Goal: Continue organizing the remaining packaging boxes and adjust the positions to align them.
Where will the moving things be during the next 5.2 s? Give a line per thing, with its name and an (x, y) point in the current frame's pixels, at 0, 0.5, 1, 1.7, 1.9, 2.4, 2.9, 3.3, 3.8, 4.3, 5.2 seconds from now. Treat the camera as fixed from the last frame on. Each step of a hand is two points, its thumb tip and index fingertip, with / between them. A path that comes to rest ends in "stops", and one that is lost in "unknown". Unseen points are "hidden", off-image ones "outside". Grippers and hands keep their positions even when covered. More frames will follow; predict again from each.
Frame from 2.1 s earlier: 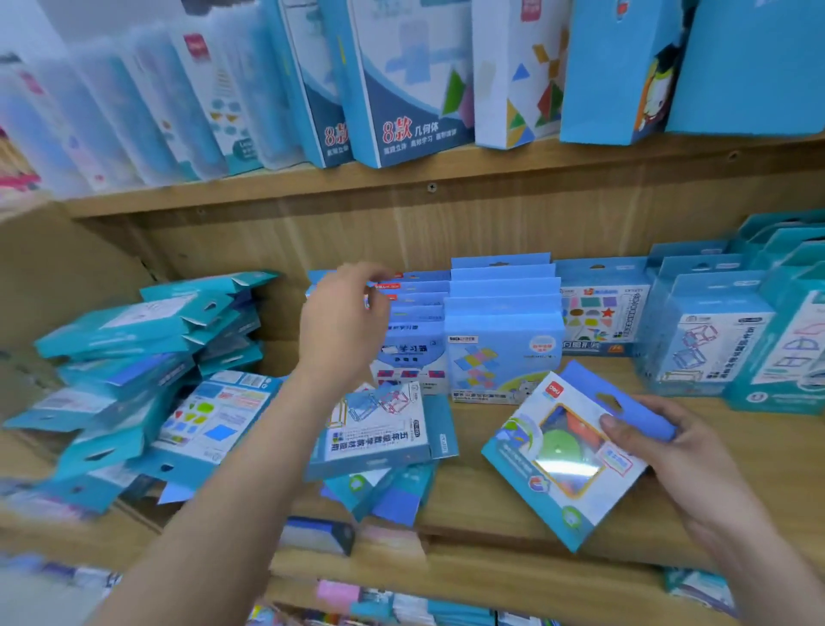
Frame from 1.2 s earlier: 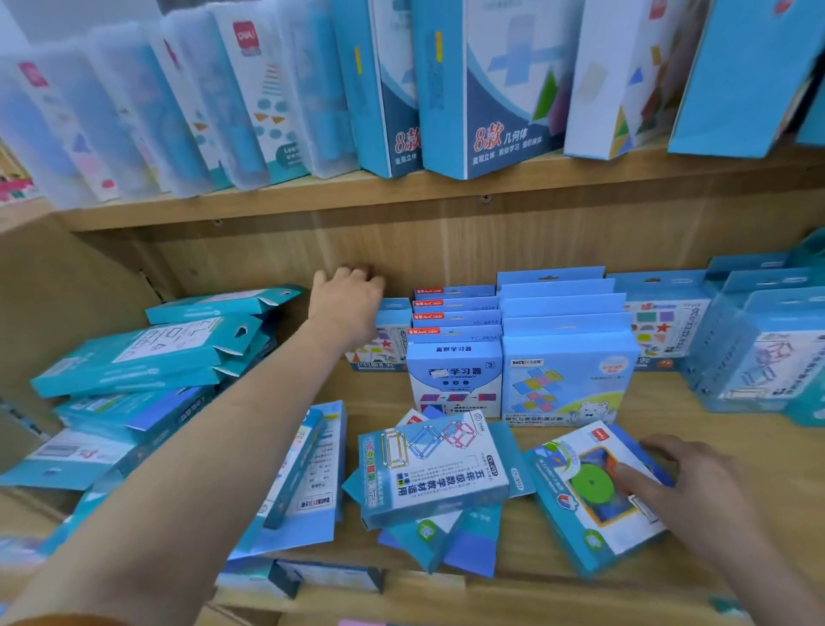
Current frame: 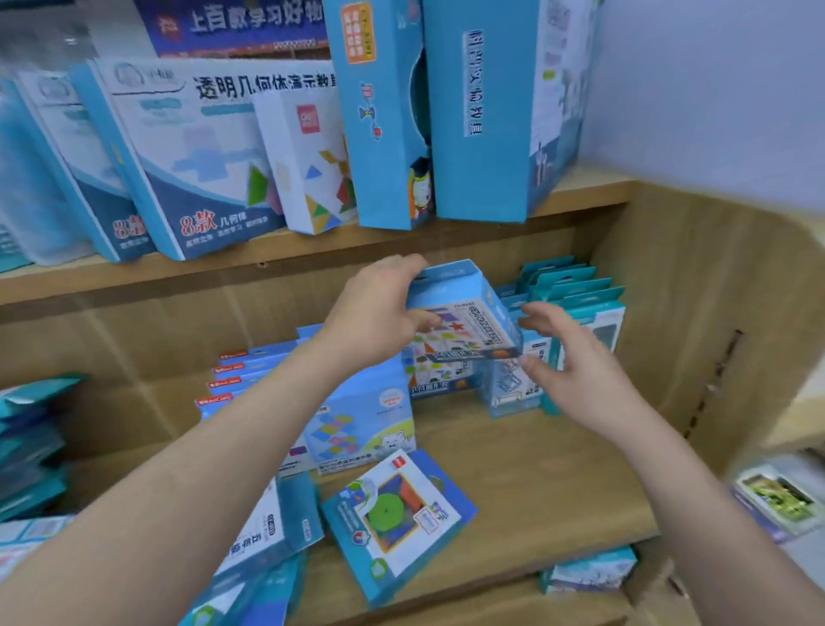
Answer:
Deli geometry box with green disc window: (396, 523) (396, 523) (396, 523) (396, 523) (396, 523) (405, 504) (403, 513) (429, 518) (371, 457) (75, 385) (189, 404)
blue box with colorful flat shapes: (462, 314) (451, 341) (446, 363) (447, 366) (449, 361) (441, 357) stops
left hand: (441, 319)/(425, 287) (440, 331)/(439, 303) (442, 350)/(428, 318) (443, 354)/(428, 315) (450, 330)/(433, 301) (443, 559)/(406, 479) (408, 554)/(407, 521) (444, 565)/(432, 519) (321, 489)/(298, 417) (15, 404)/outside (153, 400)/(161, 359)
right hand: (518, 357)/(520, 306) (508, 354)/(493, 315) (503, 352)/(486, 317) (507, 377)/(490, 343) (499, 375)/(488, 341) (454, 489)/(440, 463) (448, 487)/(445, 469) (445, 522)/(443, 489) (389, 461)/(369, 407) (85, 392)/(57, 348) (209, 372)/(212, 351)

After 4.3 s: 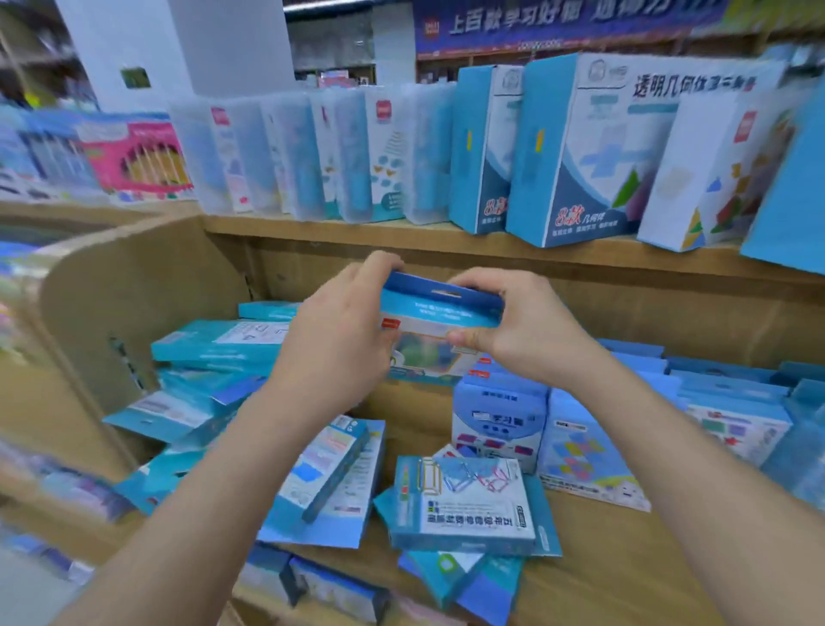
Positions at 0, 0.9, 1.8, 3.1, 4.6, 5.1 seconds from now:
Deli geometry box with green disc window: (432, 329) (434, 364) (426, 357) stops
blue box with wireframe cube drawings: (470, 503) (470, 503) (470, 503) (720, 583) outside outside
left hand: (396, 329)/(403, 268) (410, 350)/(422, 318) (443, 371)/(446, 374) (700, 606)/(690, 544) outside/(800, 462) (780, 503)/(769, 515)
right hand: (442, 338)/(434, 296) (473, 346)/(473, 327) (536, 408)/(524, 397) (769, 593)/(777, 512) outside outside

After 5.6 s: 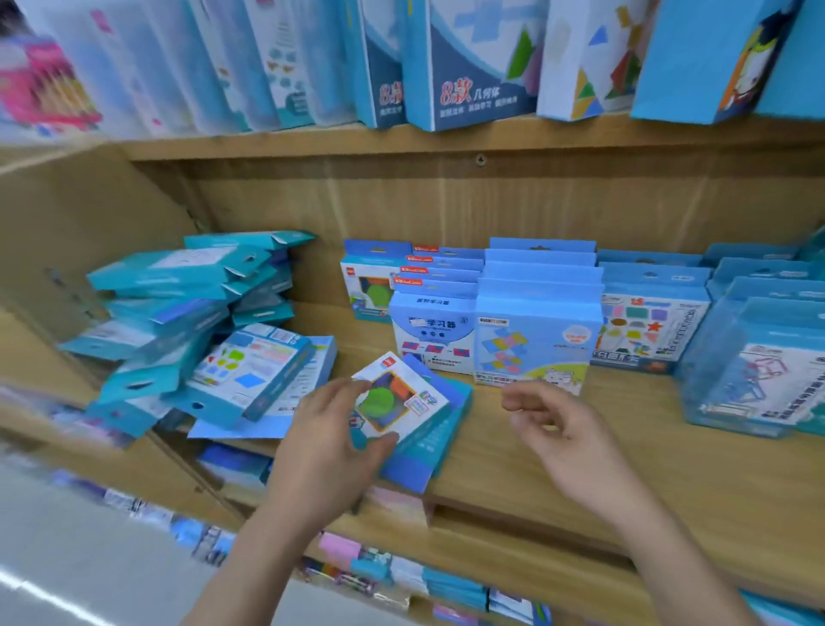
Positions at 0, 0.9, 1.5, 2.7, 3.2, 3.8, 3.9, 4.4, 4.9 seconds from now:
Deli geometry box with green disc window: (393, 403) (399, 419) (484, 434) (494, 365) (324, 250) (350, 270) (351, 273) (357, 284) (364, 286)
left hand: (392, 434)/(373, 384) (424, 457)/(377, 382) (433, 409)/(432, 385) (411, 344)/(410, 314) (288, 239)/(272, 210) (329, 267)/(313, 229) (335, 268)/(324, 240) (340, 283)/(331, 263) (350, 284)/(342, 269)
right hand: (511, 419)/(500, 397) (444, 418)/(454, 396) (535, 400)/(544, 368) (532, 336)/(534, 293) (348, 259)/(337, 211) (361, 230)/(364, 242) (359, 232)/(360, 242) (363, 245)/(364, 250) (389, 259)/(395, 249)

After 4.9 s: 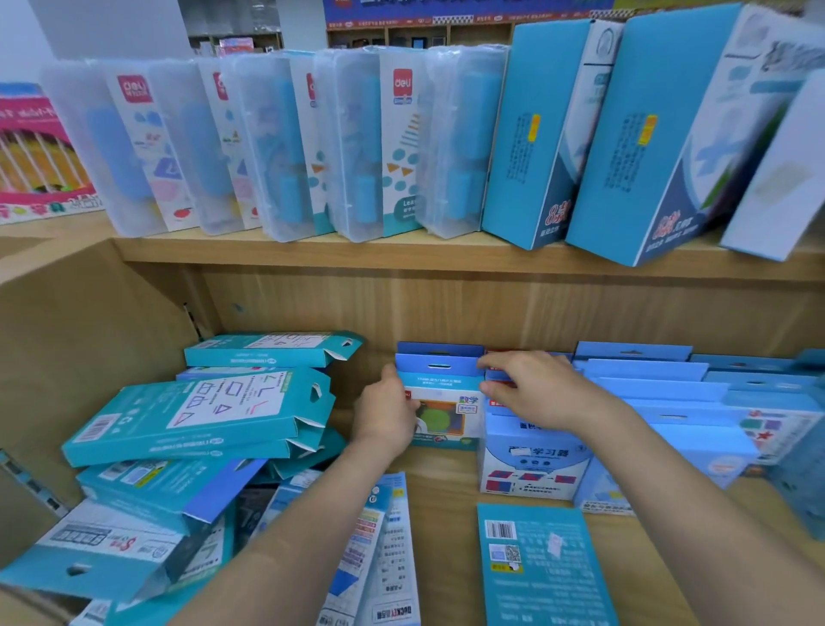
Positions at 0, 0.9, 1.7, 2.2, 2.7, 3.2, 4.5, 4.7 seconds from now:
tall teal magnetic geometry box: (200, 413) (224, 408) (181, 346) (302, 395) (509, 490) (525, 514) outside outside
tall teal magnetic geometry box: (273, 348) (273, 348) (273, 348) (273, 348) (273, 348) (247, 345) (793, 560) outside
left hand: (415, 396)/(401, 377) (225, 443)/(240, 412) (91, 377)/(135, 366) (232, 427)/(256, 399) (404, 338)/(417, 402) (321, 342)/(314, 327) (761, 473)/(735, 417) outside
right hand: (481, 374)/(475, 356) (300, 436)/(303, 358) (251, 356)/(262, 288) (324, 352)/(316, 317) (534, 465)/(514, 430) (560, 458)/(532, 447) outside outside

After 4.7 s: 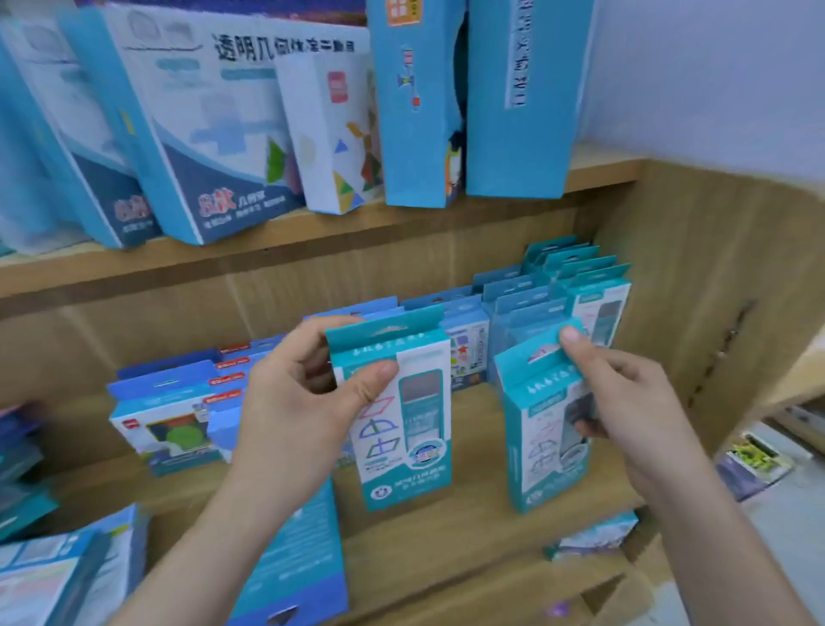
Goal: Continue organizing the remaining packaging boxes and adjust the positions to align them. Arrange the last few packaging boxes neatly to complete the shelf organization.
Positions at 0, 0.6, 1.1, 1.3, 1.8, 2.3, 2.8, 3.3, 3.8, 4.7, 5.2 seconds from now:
tall teal magnetic geometry box: (548, 419) (631, 395) (640, 399) (640, 350) (604, 339) (614, 277) stops
tall teal magnetic geometry box: (397, 410) (508, 413) (506, 417) (506, 419) (502, 421) (560, 374) (615, 355) (603, 348) (596, 345) (595, 348) (604, 354)
left hand: (394, 373)/(378, 338) (502, 384)/(498, 353) (510, 388)/(509, 352) (511, 387)/(511, 351) (510, 389)/(508, 348) (564, 352)/(576, 313) (628, 324)/(625, 286) (614, 326)/(619, 272) (613, 301)/(608, 268) (609, 299)/(606, 271) (514, 418)/(524, 397)
right hand: (565, 327)/(543, 370) (646, 324)/(639, 319) (629, 376)/(600, 338) (629, 323)/(601, 283) (607, 302)/(594, 267) (664, 336)/(667, 302) (658, 406)/(672, 345) (626, 368)/(659, 299) (627, 345)/(641, 276) (646, 342)/(655, 285) (547, 361)/(530, 323)

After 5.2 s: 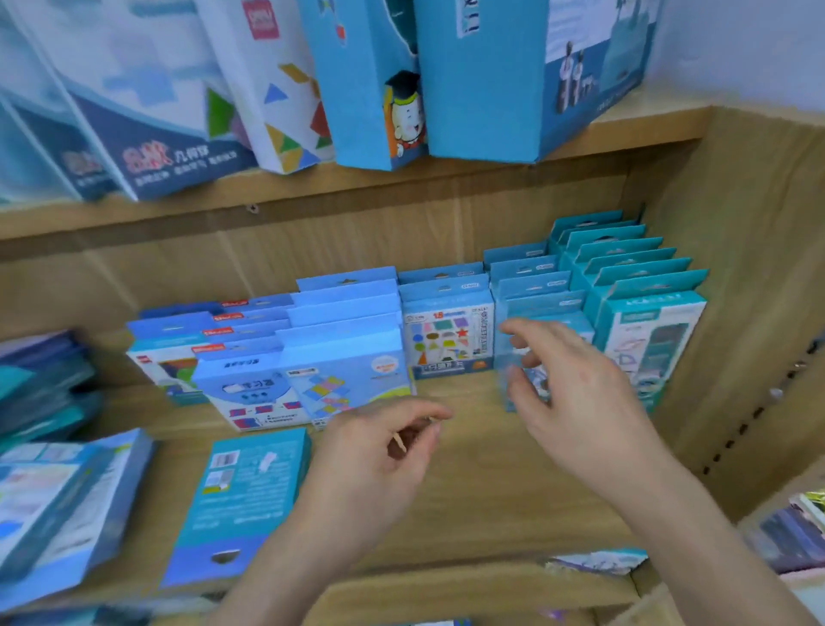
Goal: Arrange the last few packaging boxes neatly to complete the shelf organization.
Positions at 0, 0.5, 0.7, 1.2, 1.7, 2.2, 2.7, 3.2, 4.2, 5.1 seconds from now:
Deli geometry box with green disc window: (242, 503) (202, 512) (112, 535) (10, 553) (53, 533) outside outside (35, 391) outside outside
left hand: (441, 428)/(457, 406) (226, 590)/(233, 519) (152, 568)/(184, 536) (124, 483)/(144, 452) (173, 500)/(156, 471) outside (63, 373)/(76, 326) (116, 380)/(122, 340) outside outside
right hand: (509, 366)/(498, 318) (325, 491)/(291, 453) (269, 575)/(221, 495) (199, 473)/(205, 461) (234, 503)/(241, 430) (173, 405)/(134, 342) (198, 379)/(186, 340) (210, 382)/(196, 345) (132, 417)/(103, 382) outside

